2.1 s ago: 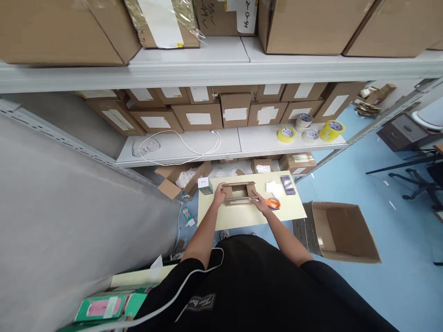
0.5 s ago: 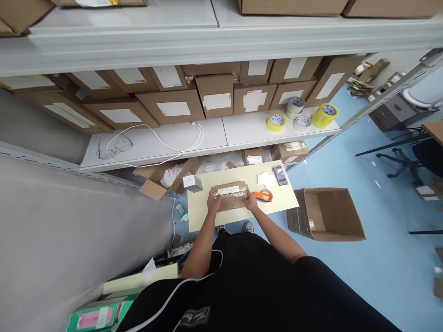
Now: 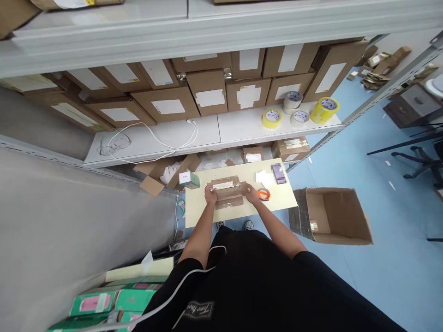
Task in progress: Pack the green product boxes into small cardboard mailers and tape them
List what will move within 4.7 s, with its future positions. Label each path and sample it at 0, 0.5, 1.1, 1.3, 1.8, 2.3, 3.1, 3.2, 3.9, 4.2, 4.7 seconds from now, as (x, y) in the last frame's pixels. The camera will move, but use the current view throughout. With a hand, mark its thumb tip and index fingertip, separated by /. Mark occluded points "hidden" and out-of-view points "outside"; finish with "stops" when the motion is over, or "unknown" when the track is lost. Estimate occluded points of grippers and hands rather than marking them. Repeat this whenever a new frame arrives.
small brown cardboard mailer box: (227, 192) (230, 192) (234, 193) (234, 195) stops
orange and blue tape dispenser: (263, 195) (259, 194) (261, 194) (245, 191) (241, 192) (239, 192) (235, 192) (238, 191) (235, 192) stops
right hand: (243, 192)/(244, 184) (259, 202)/(258, 198) (261, 199)/(262, 192) (247, 197)/(248, 189) (242, 197)/(242, 189) (240, 197)/(240, 189) (236, 196)/(241, 193) stops

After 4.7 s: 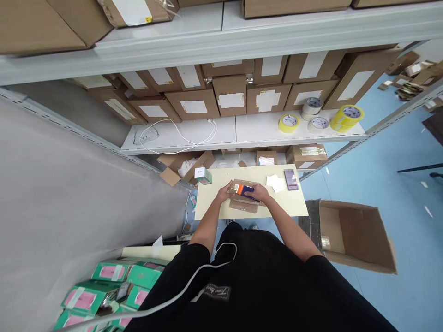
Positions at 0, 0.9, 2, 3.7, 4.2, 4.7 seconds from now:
small brown cardboard mailer box: (244, 196) (247, 194) (247, 194) (244, 189) (247, 181) (244, 178)
orange and blue tape dispenser: (243, 190) (279, 196) (277, 202) (282, 206) stops
left hand: (235, 196)/(231, 181) (236, 195)/(231, 180) (237, 195)/(231, 179) (238, 199)/(225, 184) (238, 194)/(232, 181) (237, 186)/(241, 184)
right hand: (244, 193)/(250, 192) (276, 198)/(283, 195) (275, 205)/(276, 205) (260, 193)/(262, 185) (258, 196)/(262, 185) (254, 184)/(253, 181)

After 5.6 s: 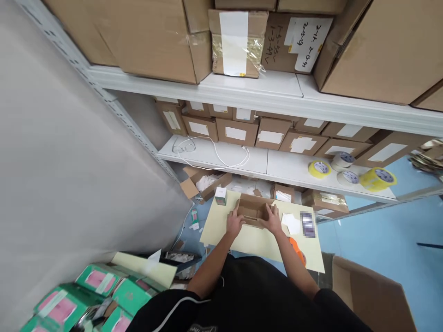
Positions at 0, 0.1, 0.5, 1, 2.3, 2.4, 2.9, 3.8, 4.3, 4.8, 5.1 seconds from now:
small brown cardboard mailer box: (254, 210) (251, 212) (241, 247) (198, 328) outside outside outside (253, 253) (256, 222) (248, 213) (248, 213)
white packing paper: hidden hidden hidden hidden outside outside outside (261, 266) (251, 226) (242, 213) (242, 213)
left hand: (244, 222)/(244, 221) (241, 225)/(241, 224) (236, 270)/(235, 268) outside outside outside outside (247, 277)/(245, 272) (246, 233)/(247, 232) (227, 209)/(228, 201) (218, 194)/(214, 188)
right hand: (258, 219)/(267, 204) (258, 215)/(264, 202) (246, 229)/(243, 226) (196, 294)/(195, 286) outside outside outside (271, 251)/(267, 237) (262, 226)/(261, 214) (230, 201)/(233, 195) (223, 192)/(222, 191)

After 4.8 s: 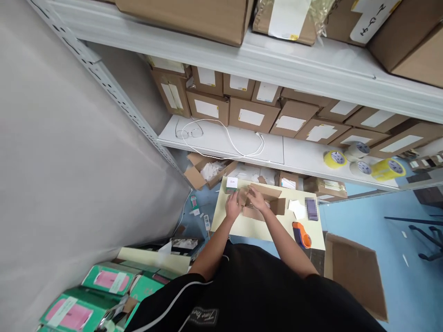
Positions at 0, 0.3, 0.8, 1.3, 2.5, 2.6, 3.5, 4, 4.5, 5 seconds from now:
small brown cardboard mailer box: (263, 203) (263, 203) (261, 202) (260, 203) (276, 215) (277, 223) outside outside outside outside
green product box: (232, 185) (228, 185) (226, 181) (264, 198) (271, 217) (273, 223) outside outside outside outside
left hand: (240, 199)/(239, 190) (229, 183)/(223, 177) (219, 182)/(214, 174) (253, 196)/(249, 187) (264, 231)/(263, 230) (267, 241)/(267, 238) outside outside outside outside
right hand: (245, 192)/(245, 185) (235, 181)/(232, 180) (244, 187)/(244, 183) (277, 204)/(281, 194) (298, 223)/(301, 206) (301, 228)/(303, 212) outside outside outside outside

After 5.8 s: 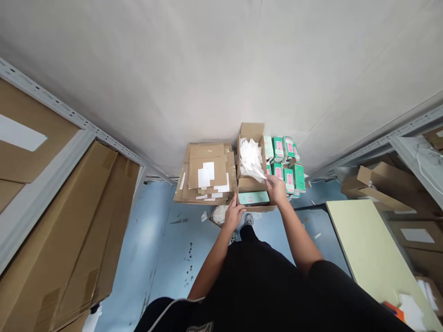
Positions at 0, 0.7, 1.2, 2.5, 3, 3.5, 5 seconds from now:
small brown cardboard mailer box: (255, 198) (282, 206) (359, 233) (385, 244) (388, 242) (387, 242) hidden
orange and blue tape dispenser: (395, 312) (395, 312) (395, 312) (395, 312) (395, 312) (395, 312) (417, 306)
green product box: (253, 197) (278, 212) (356, 239) (389, 251) (393, 248) hidden hidden
white packing paper: (256, 172) (278, 207) (355, 234) (384, 239) (390, 241) (390, 242) hidden
left hand: (243, 210)/(246, 210) (266, 217)/(267, 216) (333, 234)/(333, 234) (371, 225)/(372, 223) (361, 228)/(371, 230) (381, 230)/(392, 224) unknown
right hand: (265, 181)/(261, 176) (293, 208)/(293, 197) (386, 252)/(392, 242) (413, 273)/(421, 278) (390, 250)/(396, 254) (389, 260)/(394, 269) (410, 306)/(411, 306)

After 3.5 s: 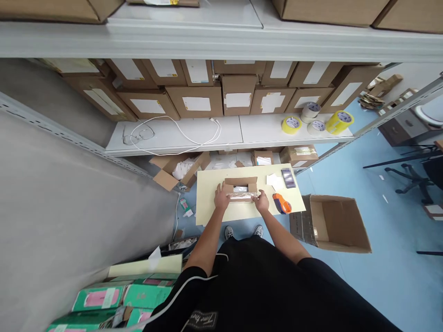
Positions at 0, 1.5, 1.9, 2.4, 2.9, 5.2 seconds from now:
small brown cardboard mailer box: (240, 191) hidden (253, 191) stops
orange and blue tape dispenser: (281, 203) (280, 188) (263, 187) (270, 190) (269, 187) (264, 190)
right hand: (253, 196)/(259, 191) (280, 195)/(280, 191) (265, 190)/(264, 189) (270, 195)/(267, 192) (271, 194)/(270, 190) (266, 194)/(267, 191)

